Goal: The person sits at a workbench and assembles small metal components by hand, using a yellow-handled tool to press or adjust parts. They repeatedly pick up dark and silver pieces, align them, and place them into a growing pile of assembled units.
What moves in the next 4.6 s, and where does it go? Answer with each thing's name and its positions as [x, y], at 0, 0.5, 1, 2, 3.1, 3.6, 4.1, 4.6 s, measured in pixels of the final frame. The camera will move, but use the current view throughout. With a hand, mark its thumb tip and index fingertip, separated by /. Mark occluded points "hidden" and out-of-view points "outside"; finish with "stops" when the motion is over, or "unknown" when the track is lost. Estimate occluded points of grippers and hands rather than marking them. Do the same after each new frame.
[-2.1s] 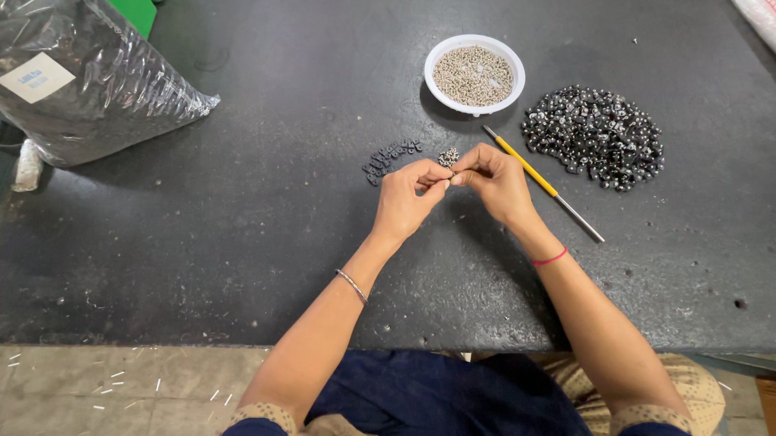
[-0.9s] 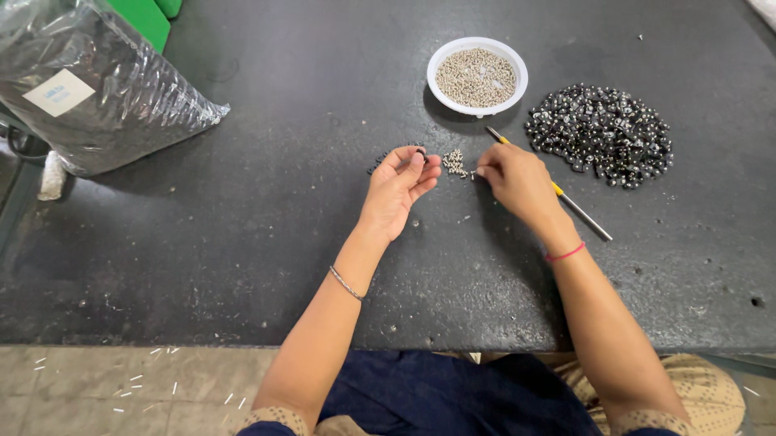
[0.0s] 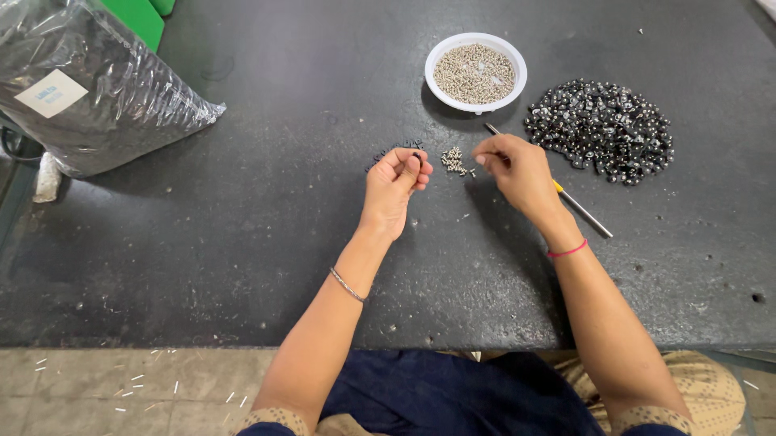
small black clip: [417, 159] [446, 167] [450, 169] [451, 171] [450, 176] [451, 167] [443, 167] [438, 170]
left hand: [418, 154]/[425, 157] [435, 166]/[438, 165] [440, 167]/[445, 169] [442, 173]/[444, 170] [449, 183]/[443, 181] [437, 168]/[444, 165] [440, 170]/[439, 162] [435, 171]/[434, 166]
right hand: [482, 159]/[480, 152] [458, 164]/[460, 159] [456, 168]/[461, 164] [458, 171]/[461, 163] [457, 174]/[457, 171] [459, 163]/[460, 159] [451, 169]/[452, 161] [445, 172]/[447, 168]

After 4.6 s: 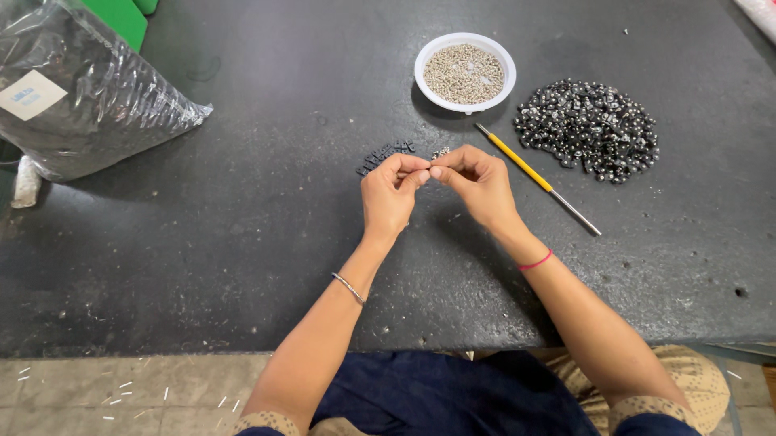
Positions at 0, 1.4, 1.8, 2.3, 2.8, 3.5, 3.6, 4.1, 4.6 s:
small black clip: hidden hidden [391, 145] [431, 165] [430, 163] [439, 166] [439, 166] [441, 168] [446, 169]
left hand: [426, 170]/[425, 166] [388, 158]/[383, 142] [388, 148]/[383, 143] [428, 173]/[426, 159] [427, 171]/[423, 151] [433, 170]/[422, 149] [435, 169]/[424, 150] [436, 170]/[425, 147] [441, 173]/[432, 149]
right hand: [436, 172]/[438, 168] [492, 141]/[488, 134] [475, 165]/[472, 156] [466, 170]/[463, 165] [458, 158]/[454, 152] [446, 169]/[448, 163] stops

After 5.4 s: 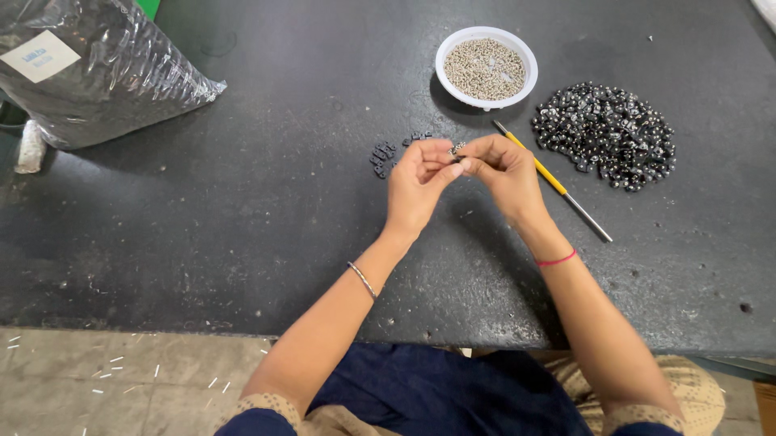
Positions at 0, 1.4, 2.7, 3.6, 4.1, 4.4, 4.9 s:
small black clip: hidden hidden hidden [414, 142] [442, 157] [440, 153] [452, 157]
left hand: [457, 166]/[448, 146] [449, 165]/[446, 161] [379, 131]/[378, 123] [414, 150]/[406, 147] [440, 160]/[439, 151] [441, 157]/[433, 147] [448, 161]/[447, 151]
right hand: [463, 162]/[462, 155] [459, 161]/[465, 154] [590, 112]/[591, 108] [482, 168]/[481, 156] [473, 165]/[475, 161] [467, 156]/[471, 151] [458, 161]/[467, 155]

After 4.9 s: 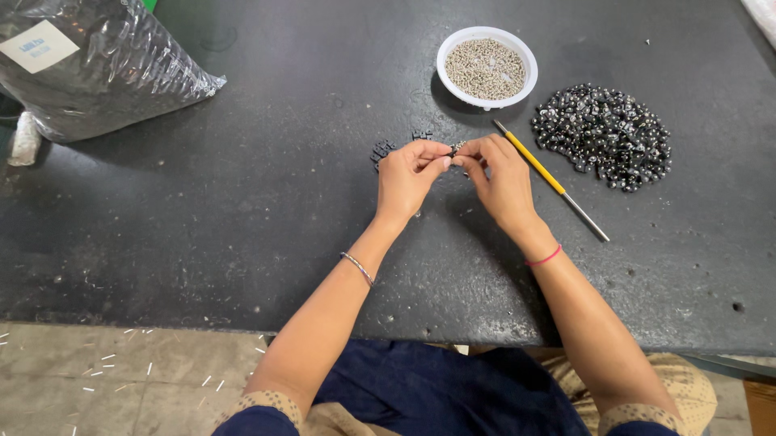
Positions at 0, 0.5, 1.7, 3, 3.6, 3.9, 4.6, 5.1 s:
left hand: [447, 159]/[447, 150] [452, 164]/[450, 153] [442, 155]/[444, 139] [452, 171]/[449, 166] [383, 126]/[385, 116] [405, 152]/[421, 127] [394, 159]/[397, 153] [402, 149]/[401, 141]
right hand: [457, 159]/[466, 154] [464, 157]/[468, 147] [469, 173]/[468, 167] [463, 163]/[458, 157] [578, 110]/[580, 101] [545, 119]/[545, 111] [471, 169]/[472, 157] [475, 155]/[479, 150]

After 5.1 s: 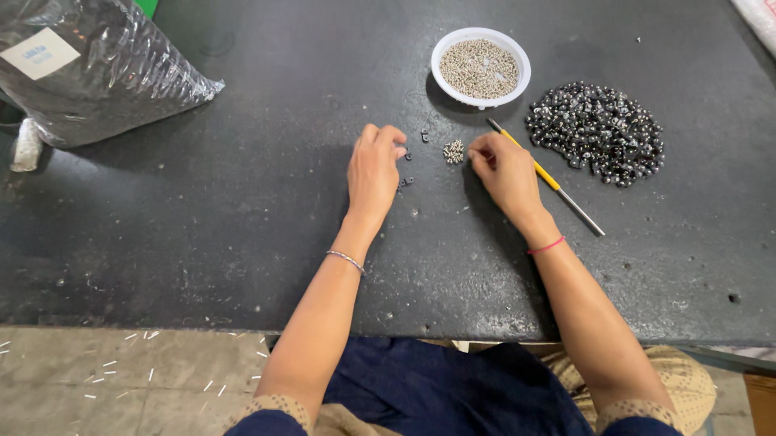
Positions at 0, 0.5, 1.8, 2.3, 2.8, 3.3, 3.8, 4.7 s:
small black clip: hidden [435, 158] [451, 168] [429, 144] stops
left hand: [400, 149]/[399, 141] [433, 165]/[428, 139] [449, 173]/[443, 141] [421, 146]/[422, 141] [423, 144]/[435, 135] [417, 143]/[427, 137] stops
right hand: [472, 154]/[476, 149] [462, 159]/[458, 153] [456, 169]/[455, 163] [479, 150]/[480, 139] [467, 157]/[469, 152] [478, 144]/[479, 142] [475, 148]/[475, 144] [470, 147]/[470, 146]

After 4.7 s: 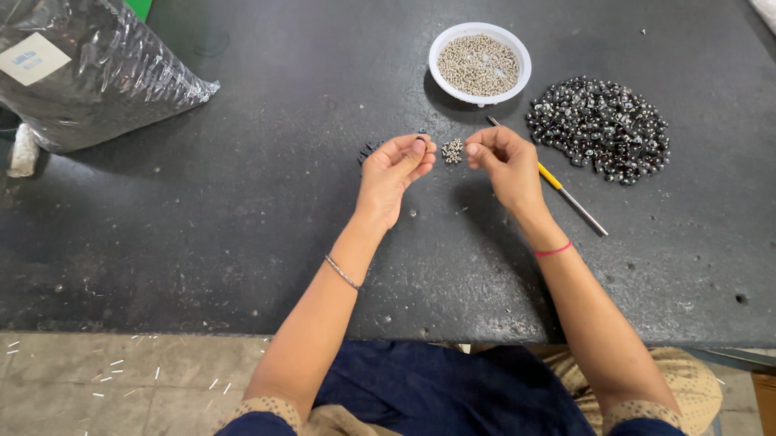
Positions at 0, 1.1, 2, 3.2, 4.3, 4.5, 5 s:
yellow-handled screwdriver: [548, 177] [548, 177] [548, 177] [519, 166] [498, 170] stops
small black clip: [422, 142] [451, 160] [452, 167] [416, 137] [413, 140] stops
left hand: [419, 146]/[425, 142] [446, 164]/[445, 158] [450, 169]/[449, 163] [408, 143]/[414, 130] [409, 142]/[412, 132] [411, 146]/[413, 134] [414, 151]/[416, 135]
right hand: [470, 145]/[469, 144] [457, 161]/[461, 156] [456, 163]/[460, 159] [486, 144]/[492, 135] [458, 161]/[463, 152] [461, 158]/[459, 151] [467, 156]/[465, 154]

